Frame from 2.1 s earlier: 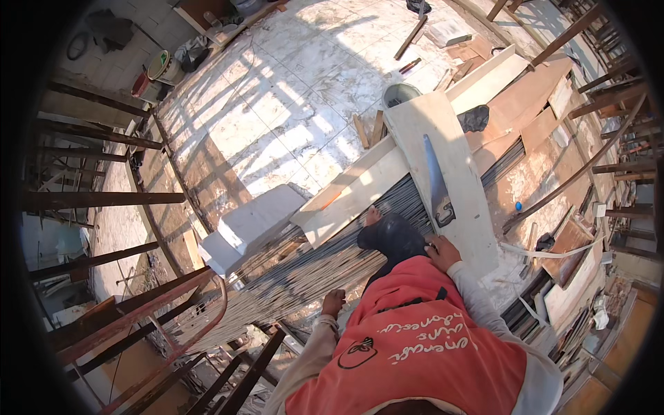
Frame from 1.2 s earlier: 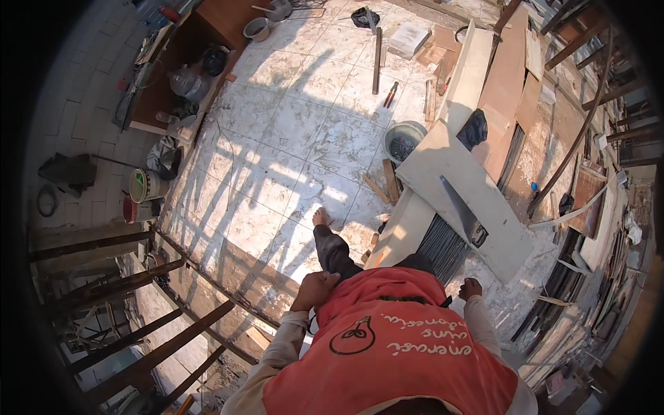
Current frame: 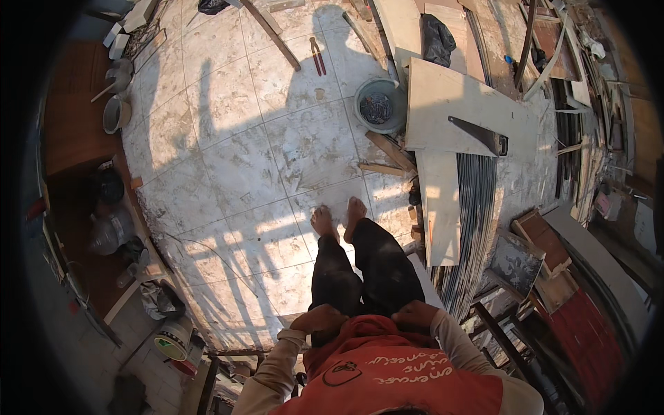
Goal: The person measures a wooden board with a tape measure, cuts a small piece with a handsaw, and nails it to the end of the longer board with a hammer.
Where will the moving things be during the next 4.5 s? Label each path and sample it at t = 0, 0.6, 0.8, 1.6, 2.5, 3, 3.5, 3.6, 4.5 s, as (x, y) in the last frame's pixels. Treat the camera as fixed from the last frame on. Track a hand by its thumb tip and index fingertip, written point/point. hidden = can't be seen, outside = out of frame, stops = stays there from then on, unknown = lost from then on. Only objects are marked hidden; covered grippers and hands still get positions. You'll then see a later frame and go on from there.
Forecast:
wood-framed plywood panel: (469, 116) (469, 116) (469, 116) (469, 116) (457, 109) (461, 107) (462, 108) (466, 115) (448, 116)
handsaw: (482, 136) (482, 136) (482, 136) (482, 136) (487, 141) (483, 154) (481, 181) (468, 200) (455, 213)
left hand: (342, 324)/(340, 319) (286, 197)/(262, 195) (284, 183)/(256, 187) (270, 178)/(261, 174) (412, 134)/(411, 130) (410, 133)/(410, 130) (410, 129)/(408, 128) (409, 136)/(409, 134) (352, 154)/(348, 142)
right hand: (392, 317)/(403, 323) (373, 177)/(382, 149) (369, 175)/(379, 150) (369, 161)/(386, 149) (447, 122)/(461, 115) (461, 148)/(470, 158) (461, 182)/(460, 185) (442, 197)/(442, 198) (439, 165)/(432, 157)

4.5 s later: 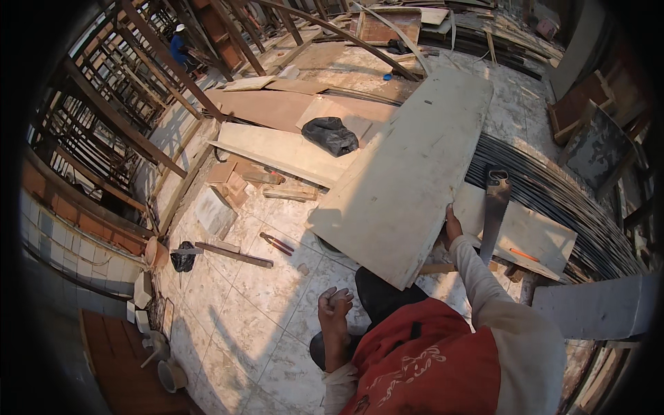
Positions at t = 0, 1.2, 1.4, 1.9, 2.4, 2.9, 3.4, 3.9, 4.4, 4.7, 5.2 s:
wood-framed plywood panel: (413, 171) (407, 170) (403, 168) (357, 190) (359, 192) (359, 195) (357, 217) (370, 201) (361, 212) (373, 250) (295, 254)
left hand: (342, 295)/(334, 289) (383, 245)/(389, 238) (382, 253)/(386, 245) (244, 302)/(271, 278) (240, 373)/(247, 350) (264, 390)/(264, 363) (263, 392)/(263, 365) (297, 374)/(296, 346) (239, 410)/(231, 382) (260, 396)/(261, 366) (210, 412)/(200, 392)
right hand: (448, 206)/(440, 210) (458, 187)/(441, 183) (456, 189)/(437, 185) (370, 184)/(360, 176) (300, 266)/(305, 250) (412, 127)/(406, 134) (391, 100)/(382, 106) (395, 110)/(387, 112) (428, 142)/(408, 136) (377, 255)/(348, 247) (241, 376)/(223, 371)

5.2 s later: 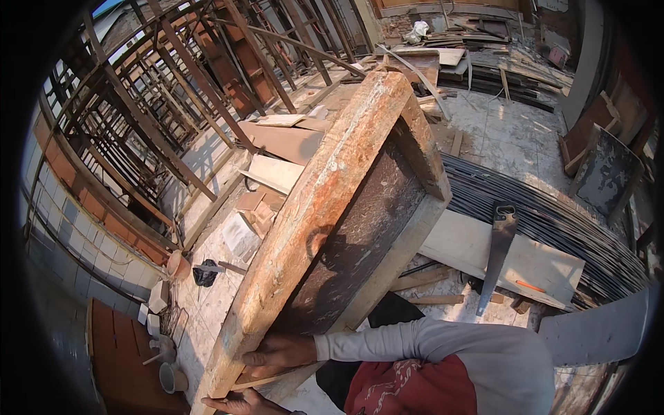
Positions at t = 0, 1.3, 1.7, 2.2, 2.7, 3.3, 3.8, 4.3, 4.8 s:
wood-framed plywood panel: (311, 265) (268, 368) (273, 359) (275, 358) (275, 340) (287, 368) (300, 373) (317, 384) (312, 378)
left hand: (207, 400)/(203, 381) outside outside (227, 408)/outside (306, 302)/(280, 287) (333, 313)/(305, 299) (358, 319)/(332, 303) (384, 329)/(362, 309) (368, 337)/(349, 311)
right hand: (246, 357)/(231, 355) (244, 353)/(222, 325) (267, 354)/(260, 328) (282, 356)/(272, 335) (341, 311)/(338, 304) (324, 291)/(316, 282) (351, 292)/(342, 285) (369, 279)/(366, 290) (367, 291)/(366, 296)

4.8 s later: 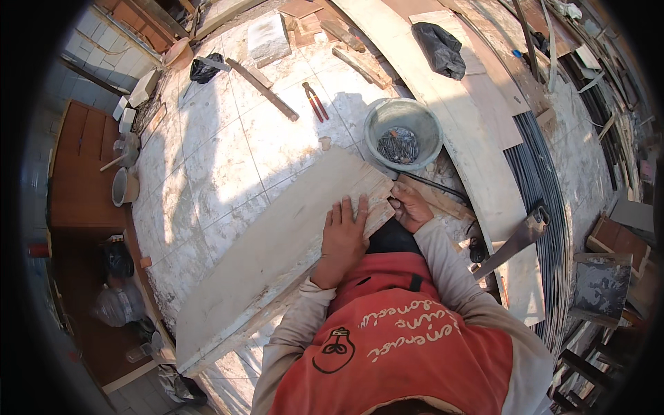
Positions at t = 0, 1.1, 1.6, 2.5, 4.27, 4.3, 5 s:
wood-framed plywood panel: (275, 254) (222, 226) (214, 254) (221, 271) (269, 270) (268, 269) (284, 316)
left hand: (361, 236)/(363, 195) (294, 171)/(289, 132) (319, 175)/(302, 145) (185, 296)/(189, 288) (289, 351)/(255, 345) (290, 351)/(257, 345) (286, 405)/(288, 408)
right hand: (394, 184)/(386, 187) (354, 181)/(356, 175) (336, 173)/(320, 129) (352, 168)/(327, 144) (301, 224)/(302, 212) (301, 225)/(301, 217) (307, 234)/(302, 222)

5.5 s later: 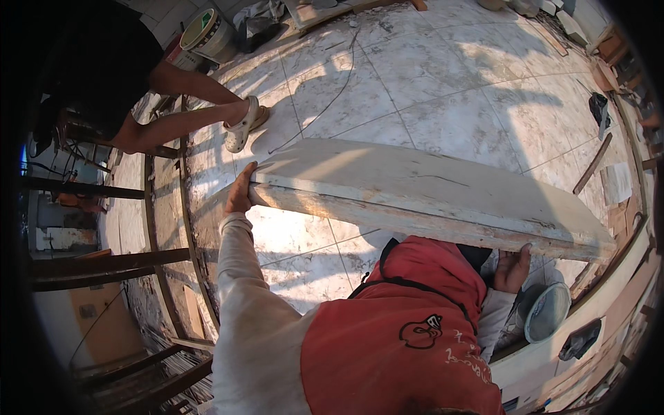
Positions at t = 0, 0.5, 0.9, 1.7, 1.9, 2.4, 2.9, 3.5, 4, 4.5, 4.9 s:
wood-framed plywood panel: (425, 197) (425, 199) (438, 201) (431, 178) (425, 180) (410, 186) (407, 189) (442, 176) (491, 190) (483, 172) (456, 172)
left hand: (250, 165)/(259, 164) (247, 163)/(255, 163) (245, 163)/(253, 162) (257, 154)/(266, 154) (258, 155)/(266, 158) (260, 167)/(259, 155) (247, 167)/(257, 164) (263, 148)/(269, 144) (258, 157)/(264, 158) (235, 206)/(243, 204) (274, 215)/(280, 212)
right hand: (529, 245)/(526, 233) (528, 244)/(525, 232) (528, 243)/(524, 231) (556, 205)/(551, 196) (558, 210)/(554, 200) (560, 221)/(555, 209) (560, 226)/(553, 213) (556, 210)/(549, 198) (534, 198)/(535, 196) (519, 170)/(522, 163) (548, 160)/(542, 152)

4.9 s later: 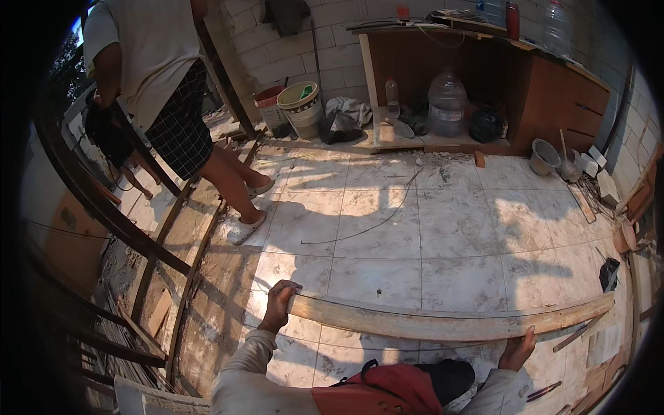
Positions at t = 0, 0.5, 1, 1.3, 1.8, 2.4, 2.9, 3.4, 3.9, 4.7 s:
wood-framed plywood panel: (451, 322) (556, 313) (585, 323) (580, 331) (574, 351) (566, 356) (570, 376) (550, 380) (545, 364) (522, 310)
left hand: (294, 289)/(299, 290) (445, 313)/(444, 312) (517, 337)/(513, 333) (518, 328)/(520, 331) (498, 375)/(510, 368) (483, 356)/(476, 359) (480, 337)/(471, 337) (466, 387)/(460, 402) (465, 385)/(465, 408) (448, 325)/(450, 332)
right hand: (535, 328)/(534, 321) (492, 341)/(484, 336) (528, 345)/(527, 341) (536, 350)/(534, 344) (530, 384)/(530, 378) (523, 406)/(521, 402) outside outside outside (508, 410)/(506, 399)

